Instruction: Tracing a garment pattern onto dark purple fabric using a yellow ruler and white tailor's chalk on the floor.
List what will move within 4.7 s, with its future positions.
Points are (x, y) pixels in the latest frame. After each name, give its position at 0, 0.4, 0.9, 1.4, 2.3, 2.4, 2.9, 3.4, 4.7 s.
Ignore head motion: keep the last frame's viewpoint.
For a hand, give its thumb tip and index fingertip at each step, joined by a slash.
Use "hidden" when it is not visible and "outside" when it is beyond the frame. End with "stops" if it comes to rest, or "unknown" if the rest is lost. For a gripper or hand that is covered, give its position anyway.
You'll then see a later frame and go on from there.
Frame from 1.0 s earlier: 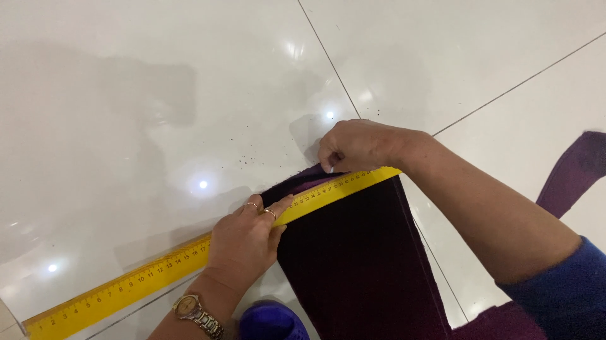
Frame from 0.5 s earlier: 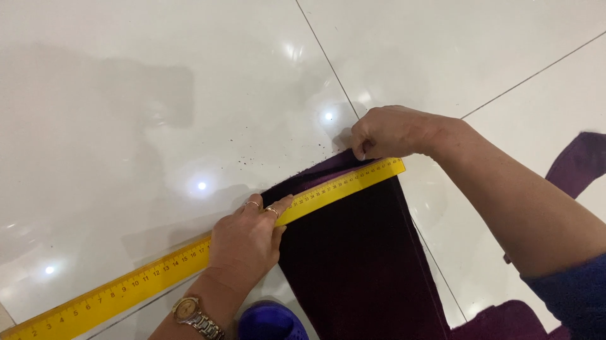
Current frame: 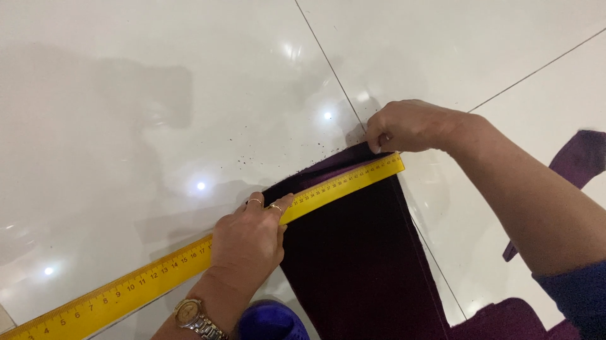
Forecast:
long yellow ruler: (203, 256) (233, 244) (202, 264) (200, 264) (188, 274) (187, 274) (188, 272) (195, 270) (175, 283)
white tailor's chalk: (381, 148) (364, 153) (323, 167) (323, 167) (277, 197) (277, 197) (316, 174) (297, 182) hidden
left hand: (280, 227)/(288, 195) (270, 241)/(279, 206) (234, 261)/(238, 229) (233, 259)/(236, 227) (234, 259)/(239, 226) (234, 258)/(239, 225) (232, 258)/(238, 225) (224, 266)/(230, 234) (223, 265)/(230, 230)
right hand: (384, 149)/(380, 158) (369, 153)/(365, 158) (329, 164)/(324, 171) (327, 164)/(323, 170) (281, 197)/(277, 201) (284, 195)/(278, 203) (325, 170)/(325, 186) (304, 180)/(298, 183) (285, 187)/(284, 197)

